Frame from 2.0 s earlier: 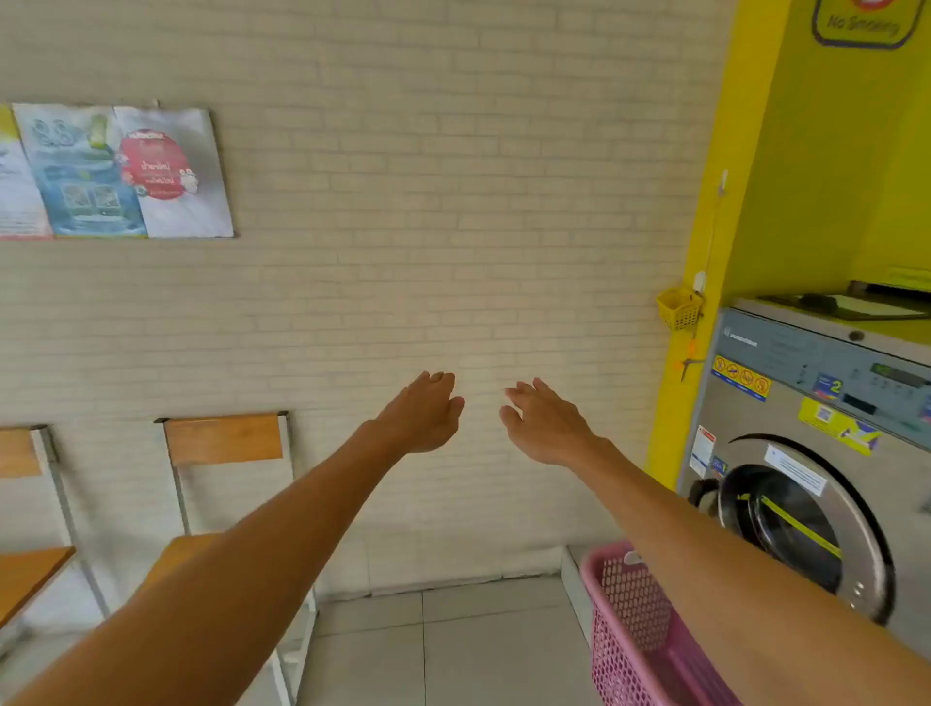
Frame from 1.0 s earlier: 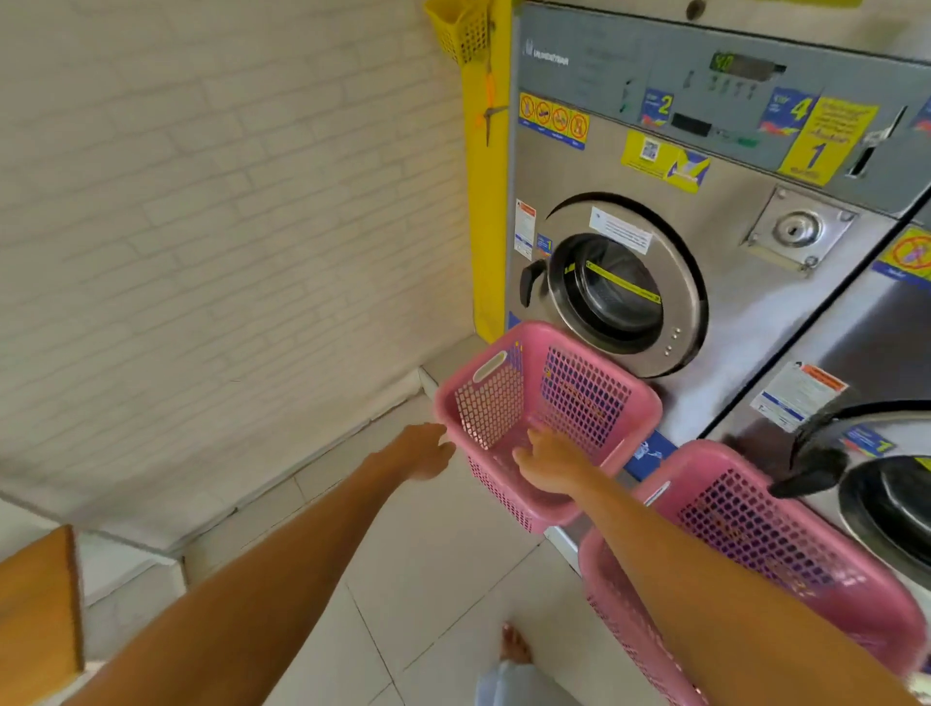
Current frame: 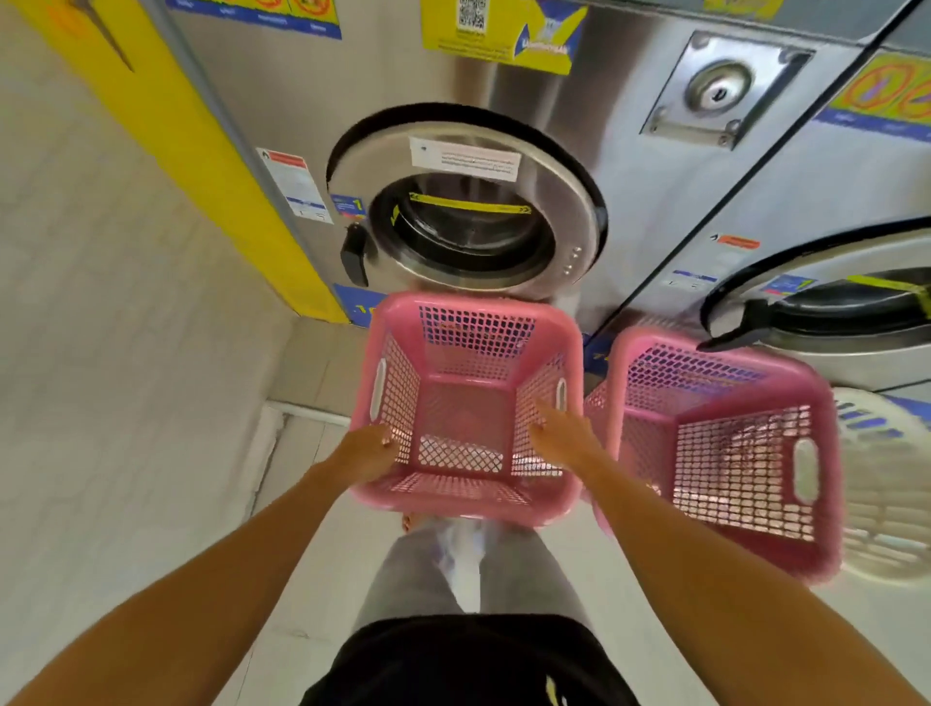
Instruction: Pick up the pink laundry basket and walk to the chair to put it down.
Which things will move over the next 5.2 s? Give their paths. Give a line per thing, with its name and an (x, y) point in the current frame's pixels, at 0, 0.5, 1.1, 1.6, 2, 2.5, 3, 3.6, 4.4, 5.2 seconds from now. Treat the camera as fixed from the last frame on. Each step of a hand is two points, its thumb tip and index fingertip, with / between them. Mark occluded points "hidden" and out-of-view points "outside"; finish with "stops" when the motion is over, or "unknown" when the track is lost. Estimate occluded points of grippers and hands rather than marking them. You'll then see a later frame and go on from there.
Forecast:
pink laundry basket: (465, 408) (465, 408) (462, 420) (433, 454) (390, 479) (335, 593) outside outside outside outside
left hand: (395, 442)/(393, 433) (400, 402)/(389, 359) (374, 406)/(368, 357) (320, 485)/(298, 424) (286, 555)/(228, 500) outside outside outside outside unknown
right hand: (536, 429)/(532, 400) (544, 418)/(561, 379) (558, 401)/(566, 366) (524, 406)/(513, 353) (465, 388)/(441, 346) (328, 460)/(276, 443) outside outside outside unknown

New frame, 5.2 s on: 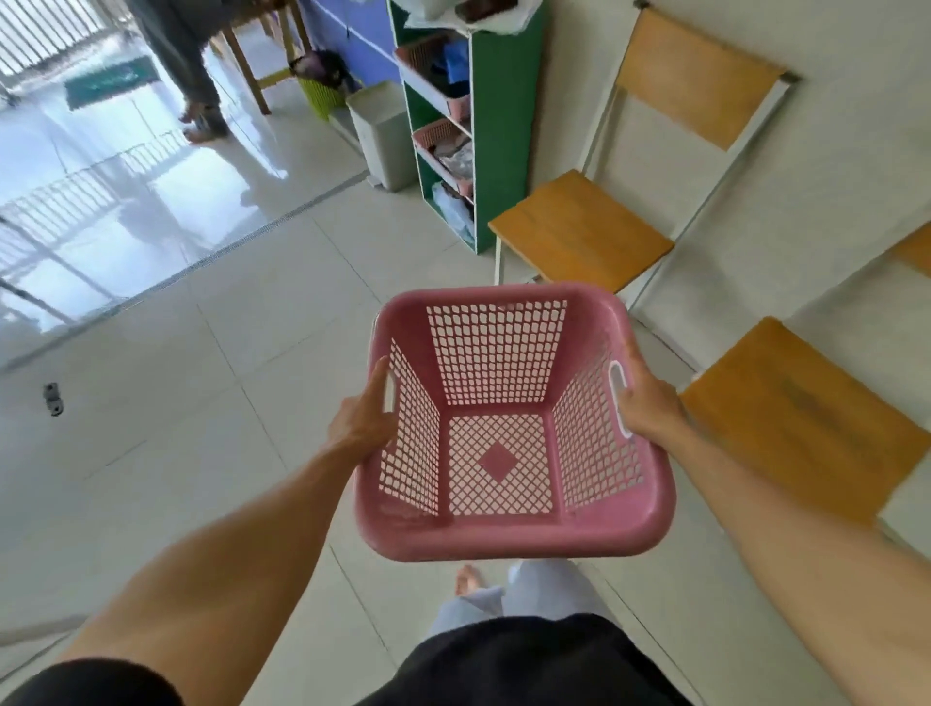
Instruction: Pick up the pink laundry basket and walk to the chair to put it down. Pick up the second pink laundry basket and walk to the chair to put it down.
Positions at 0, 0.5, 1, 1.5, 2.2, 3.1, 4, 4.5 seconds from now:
pink laundry basket: (509, 425) (493, 343) (489, 336) (493, 351) (513, 345) (510, 336) stops
left hand: (405, 414)/(387, 355) (417, 310)/(430, 258) (424, 294)/(461, 256) (445, 307)/(480, 273) (468, 310)/(489, 279) (478, 321)/(483, 321) (580, 515)/(608, 509) outside
right hand: (619, 379)/(627, 323) (603, 355)/(618, 309) (566, 392)/(600, 353) (549, 410)/(572, 387) (563, 402)/(577, 384) (533, 360)/(550, 362) (588, 582)/(618, 602) outside

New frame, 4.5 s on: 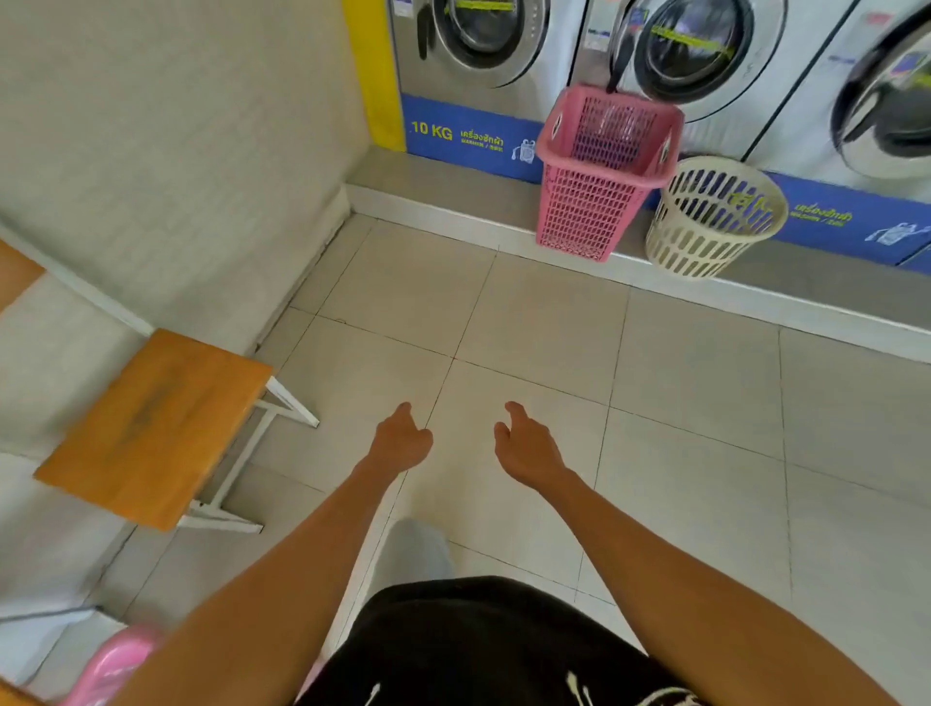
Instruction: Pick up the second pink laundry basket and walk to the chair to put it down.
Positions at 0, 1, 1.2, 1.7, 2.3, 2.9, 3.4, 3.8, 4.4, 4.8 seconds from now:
pink laundry basket: (604, 167) (604, 167) (604, 167) (604, 167) (604, 167) (600, 168) (596, 175) (577, 168) (527, 206) (513, 267)
left hand: (421, 435)/(407, 407) (554, 184)/(557, 178) (570, 159)/(570, 154) (569, 121)/(574, 120) (566, 119)/(564, 115) (563, 139)/(562, 110) (555, 136)/(548, 114) (539, 133)/(522, 112) (505, 206)/(471, 185) (515, 296)/(471, 280)
right hand: (503, 422)/(510, 405) (620, 224)/(628, 226) (644, 191)/(652, 194) (665, 142)/(671, 146) (675, 136)/(680, 140) (675, 154)/(682, 135) (672, 136)/(679, 115) (646, 114)/(642, 90) (559, 116)/(538, 99) (528, 162)/(502, 142)

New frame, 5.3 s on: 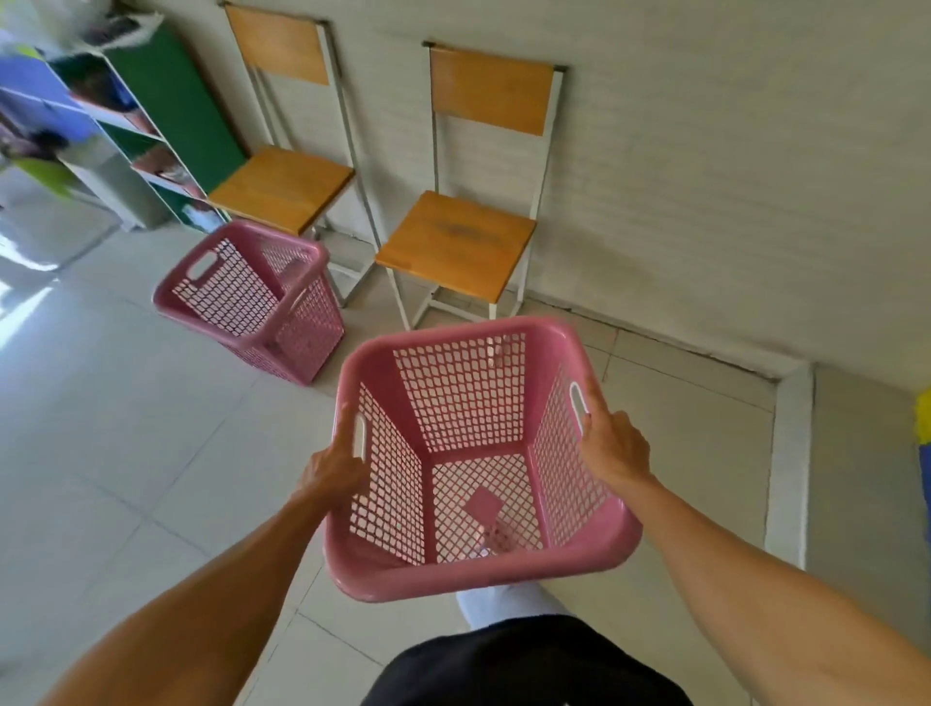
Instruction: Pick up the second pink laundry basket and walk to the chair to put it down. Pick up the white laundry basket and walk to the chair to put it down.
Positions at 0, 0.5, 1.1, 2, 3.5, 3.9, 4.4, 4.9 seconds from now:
pink laundry basket: (477, 459) (423, 383) (365, 328) (356, 314) (357, 314) (345, 298) stops
left hand: (359, 464)/(353, 392) (325, 383)/(311, 323) (284, 331)/(289, 277) (294, 299)/(311, 269) (297, 313)/(301, 294) (340, 314)/(353, 296) (360, 325)/(387, 316) (449, 454)/(480, 454)
right hand: (586, 414)/(588, 364) (521, 349)/(515, 298) (464, 326)/(471, 270) (420, 351)/(437, 325) (411, 355)/(423, 331) (392, 335)/(411, 323) (398, 345)/(414, 343) (473, 518)/(501, 516)

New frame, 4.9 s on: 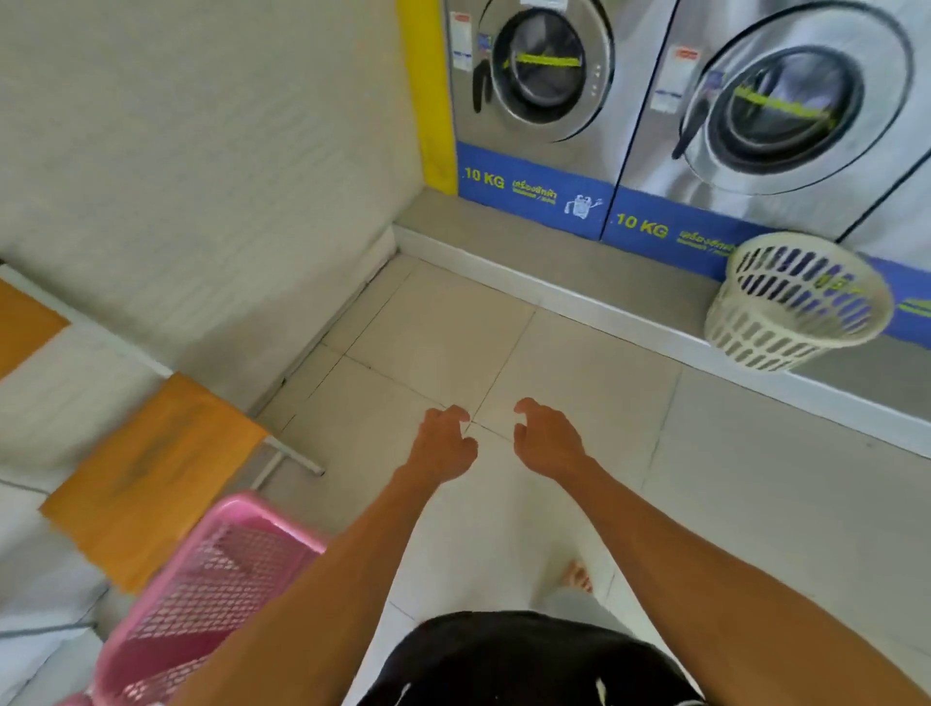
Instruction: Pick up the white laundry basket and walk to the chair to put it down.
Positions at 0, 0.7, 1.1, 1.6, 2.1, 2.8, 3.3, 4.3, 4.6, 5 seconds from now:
round white laundry basket: (796, 301) (796, 301) (796, 301) (796, 301) (796, 301) (796, 301) (795, 299) (829, 288) (793, 287) (737, 314)
left hand: (467, 439)/(467, 415) (768, 360)/(765, 343) (820, 313)/(810, 293) (873, 269)/(870, 254) (853, 256)/(838, 247) (776, 290)/(758, 278) (754, 290)/(743, 263) (793, 295)/(756, 261) (762, 315)/(727, 279) (709, 362)/(670, 322)
right hand: (522, 424)/(519, 406) (848, 390)/(860, 367) (914, 347)/(922, 334) (930, 286)/outside outside (888, 300)/(888, 298) (879, 304)/(880, 290) (930, 239)/(893, 230) (888, 229)/(848, 216) (814, 241)/(780, 213)

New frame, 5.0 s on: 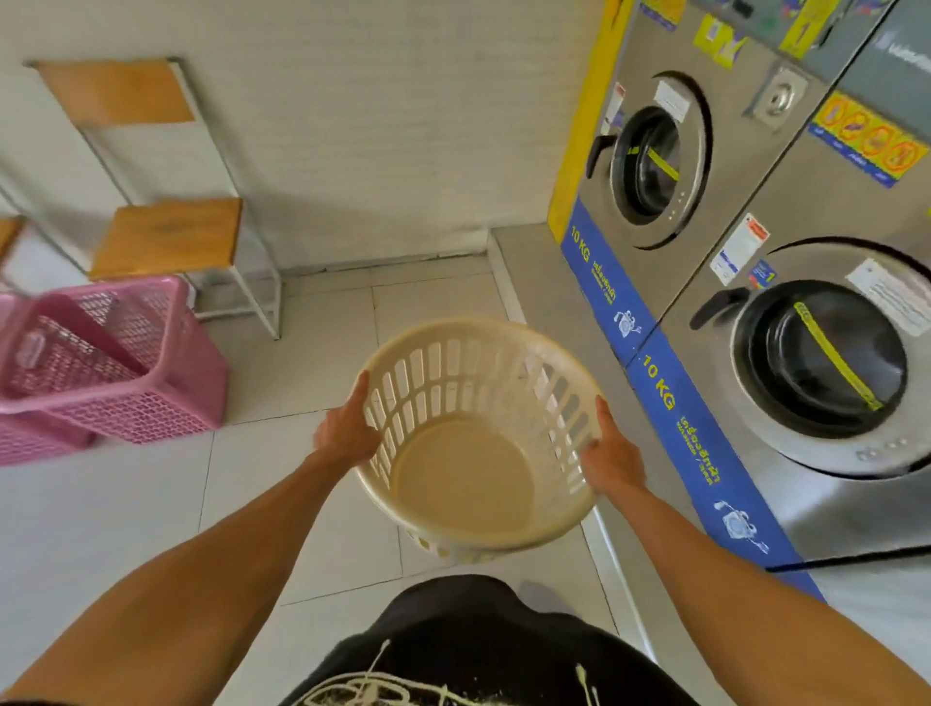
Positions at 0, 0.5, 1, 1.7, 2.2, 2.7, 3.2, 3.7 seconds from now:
round white laundry basket: (477, 440) (387, 426) (370, 375) (288, 314) (264, 287) (265, 289) (268, 330) (267, 340)
left hand: (372, 428)/(365, 365) (279, 449)/(248, 401) (280, 420)/(236, 380) (200, 351)/(170, 314) (180, 316)/(150, 286) (214, 318)/(174, 311) (234, 366)/(194, 367) (237, 378)/(203, 370)
right hand: (597, 444)/(602, 397) (483, 376)/(477, 340) (445, 308)/(435, 281) (352, 254)/(346, 234) (324, 237)/(314, 214) (308, 237)/(290, 221) (307, 291)/(286, 273) (316, 311)/(302, 290)

